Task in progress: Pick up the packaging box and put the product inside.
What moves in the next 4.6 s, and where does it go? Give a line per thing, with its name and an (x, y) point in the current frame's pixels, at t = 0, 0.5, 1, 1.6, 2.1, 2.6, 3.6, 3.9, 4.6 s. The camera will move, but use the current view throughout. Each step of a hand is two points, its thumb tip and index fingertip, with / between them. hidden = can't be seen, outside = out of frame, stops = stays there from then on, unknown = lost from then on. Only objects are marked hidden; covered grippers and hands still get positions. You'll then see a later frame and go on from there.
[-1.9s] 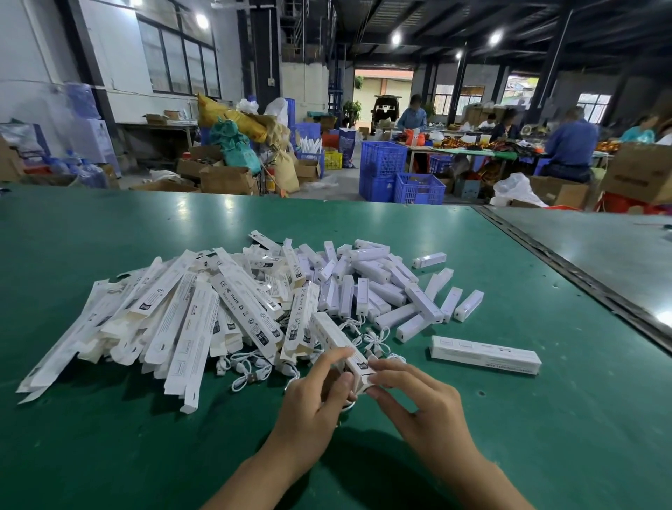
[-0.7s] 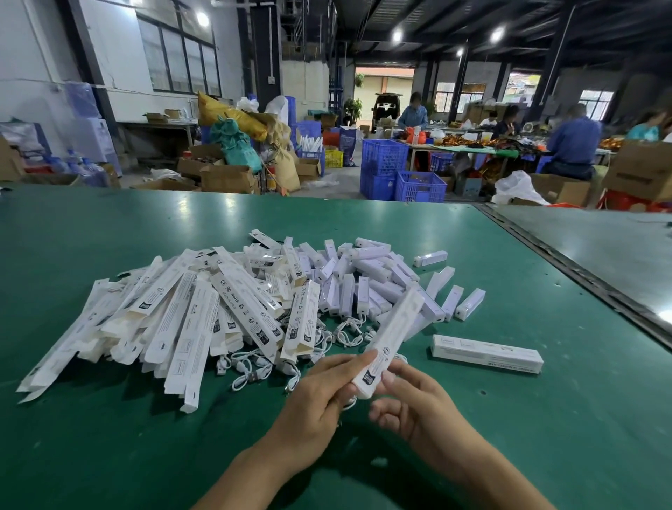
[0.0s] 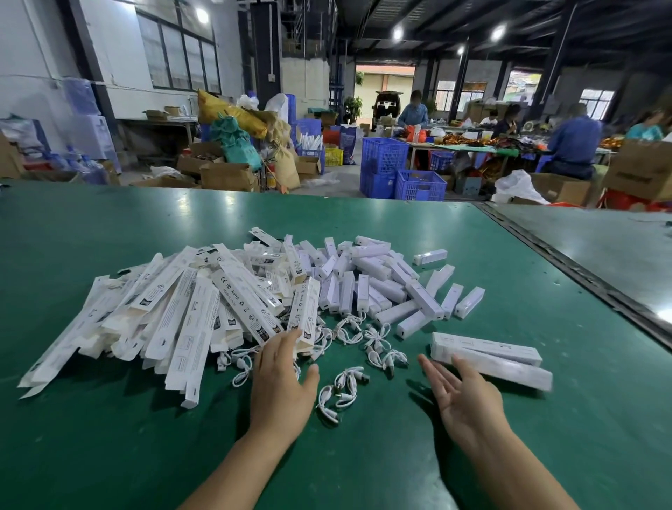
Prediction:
white packaging box: (303, 312) (302, 308) (379, 321) (399, 344) (415, 354) (410, 360) (389, 350) (377, 344) (371, 348)
left hand: (312, 363)/(300, 329) (308, 358)/(304, 329) (351, 371)/(363, 356) (370, 398)/(362, 382) (376, 410)/(339, 393) (372, 393)/(372, 387) (364, 384)/(377, 361) (355, 378)/(377, 359) (364, 391)/(379, 359)
right hand: (449, 357)/(440, 359) (427, 362)/(422, 362) (403, 360)/(425, 331) (402, 356)/(390, 339) (405, 373)/(393, 343) (442, 338)/(401, 354) (397, 365)/(412, 326) (373, 391)/(385, 335) (369, 394)/(371, 358)

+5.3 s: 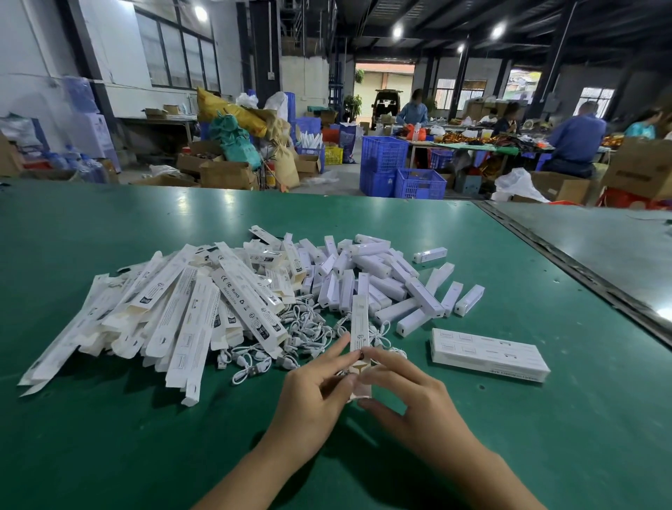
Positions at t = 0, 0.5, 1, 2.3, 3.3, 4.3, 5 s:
white packaging box: (360, 334) (352, 331) (346, 332) (359, 332) (339, 353) (299, 329) (280, 329)
white bar-shaped lamp: (423, 297) (423, 297) (423, 297) (423, 297) (423, 297) (414, 293) (383, 336)
left hand: (353, 375)/(361, 347) (351, 379)/(363, 346) (361, 382)/(365, 349) (362, 375)/(371, 358) (364, 374)/(355, 349) (312, 328)/(305, 324) (294, 326)/(291, 320)
right hand: (360, 396)/(356, 378) (370, 378)/(365, 366) (374, 376)/(369, 370) (372, 379)/(382, 365) (359, 384)/(359, 357) (419, 300)/(418, 288) (411, 343)/(402, 338)

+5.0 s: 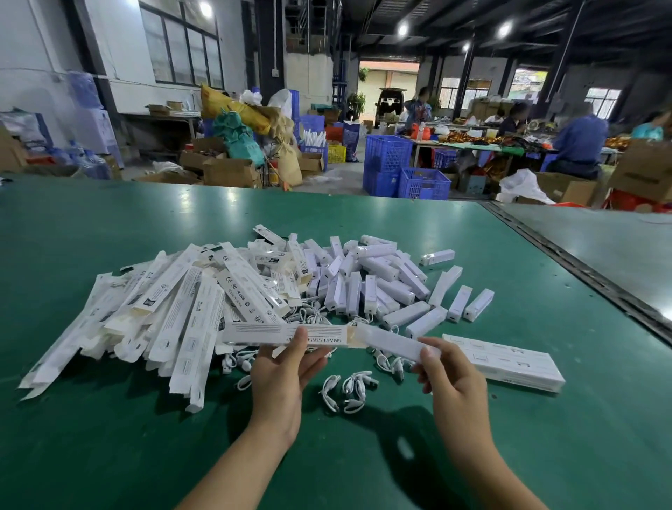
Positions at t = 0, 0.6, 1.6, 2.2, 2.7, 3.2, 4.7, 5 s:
white packaging box: (288, 334) (291, 335) (307, 341) (307, 342) (320, 350) (319, 351) (301, 345) (303, 345)
white bar-shaped lamp: (396, 344) (393, 352) (384, 356) hidden hidden hidden hidden hidden
coiled white cable: (354, 393) (354, 393) (354, 393) (354, 393) (354, 393) (354, 393) (374, 401) (381, 396)
left hand: (302, 332)/(298, 325) (307, 335)/(301, 325) (324, 345)/(316, 332) (322, 344)/(314, 333) (336, 351)/(335, 344) (339, 352)/(337, 348) (315, 342)/(305, 339) (318, 342)/(307, 343)
right hand: (424, 351)/(414, 347) (415, 355)/(416, 347) (387, 366)/(396, 362) (379, 380)/(372, 350) (385, 367)/(377, 370) (387, 365)/(380, 370) (360, 404)/(365, 397) (371, 396)/(367, 376)

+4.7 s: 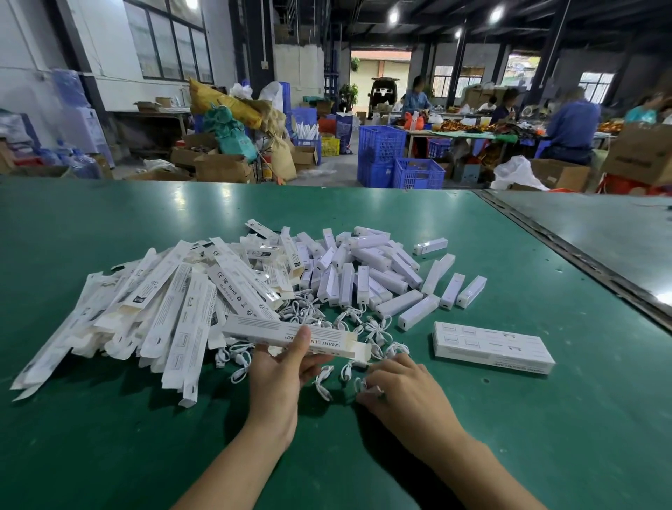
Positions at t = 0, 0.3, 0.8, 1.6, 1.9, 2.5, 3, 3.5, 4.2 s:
white packaging box: (292, 335) (293, 335) (294, 337) (316, 342) (312, 342) (315, 337) (323, 339) (340, 336) (343, 336)
coiled white cable: (366, 389) (373, 384) (386, 392) hidden hidden hidden hidden hidden hidden
left hand: (305, 332)/(296, 329) (308, 332)/(298, 333) (309, 335)/(300, 337) (340, 352)/(320, 328) (337, 350)/(319, 331) (335, 347)/(320, 331) (337, 348)/(299, 311) (379, 388)/(339, 312) (348, 353)/(348, 317)
right hand: (353, 392)/(358, 385) (364, 384)/(360, 364) (376, 400)/(374, 369) (369, 374)/(376, 380) (377, 379)/(365, 372) (367, 382)/(369, 386) (358, 383)/(360, 372) (367, 377)/(385, 378) (365, 391)/(354, 363)

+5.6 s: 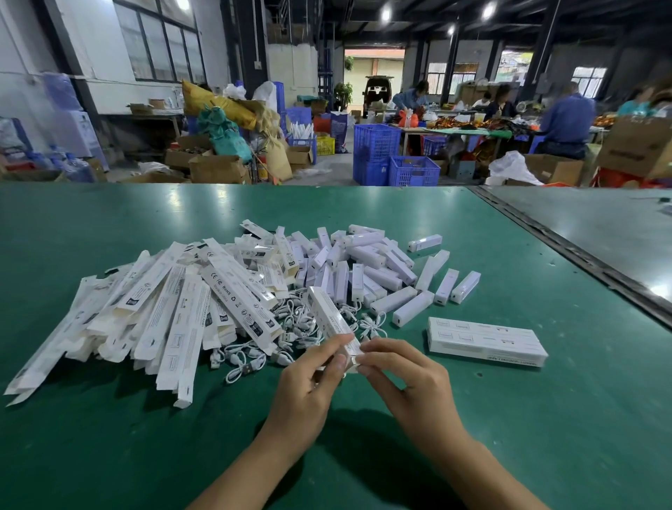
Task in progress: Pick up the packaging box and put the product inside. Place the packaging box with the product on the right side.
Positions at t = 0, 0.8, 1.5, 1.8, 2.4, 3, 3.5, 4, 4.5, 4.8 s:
white packaging box: (334, 325) (377, 347) (392, 347) (464, 348) (508, 368) (511, 370) (493, 357) stops
white packaging box: (185, 336) (185, 336) (185, 336) (185, 336) (185, 336) (189, 315) (203, 313) (244, 306) (313, 337) (319, 343)
left hand: (345, 357)/(360, 334) (346, 360)/(363, 359) (341, 360)/(361, 339) (329, 350)/(333, 328) (313, 345)/(316, 331) (246, 348)/(207, 321) (222, 354)/(218, 333) (255, 323)/(223, 302) (342, 361)/(324, 337) (341, 353)/(328, 330)
right hand: (364, 364)/(360, 358) (419, 326)/(416, 306) (374, 347)/(354, 359) (438, 325)/(421, 330) (448, 340)/(416, 350) (429, 343)/(437, 336) (416, 348)/(417, 350) (403, 350)/(399, 349) (346, 375)/(345, 360) (344, 381)/(351, 368)

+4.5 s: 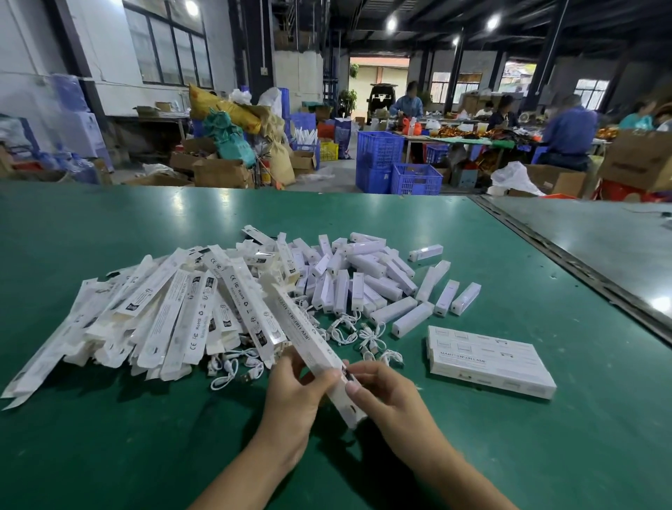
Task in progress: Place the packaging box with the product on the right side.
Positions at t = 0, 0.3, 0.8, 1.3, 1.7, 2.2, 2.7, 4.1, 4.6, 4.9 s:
white packaging box: (312, 349) (318, 356) (316, 374) (323, 367) (338, 330) (329, 336) (332, 337) (323, 339) (329, 333) (334, 330)
left hand: (340, 373)/(323, 348) (340, 365)/(327, 341) (255, 324)/(269, 310) (295, 338)/(299, 322) (367, 394)/(347, 329) (351, 385)/(347, 338) (362, 391)/(351, 348) (342, 370)/(348, 350) (365, 389)/(357, 362) (359, 382)/(359, 362)
right hand: (344, 388)/(343, 373) (342, 394)/(349, 380) (341, 390)/(337, 372) (355, 387)/(343, 384) (358, 375)/(374, 366) (384, 377)/(357, 359) (367, 383)/(375, 377) (365, 380)/(362, 375) (359, 385)/(365, 368) (357, 383)/(364, 358)

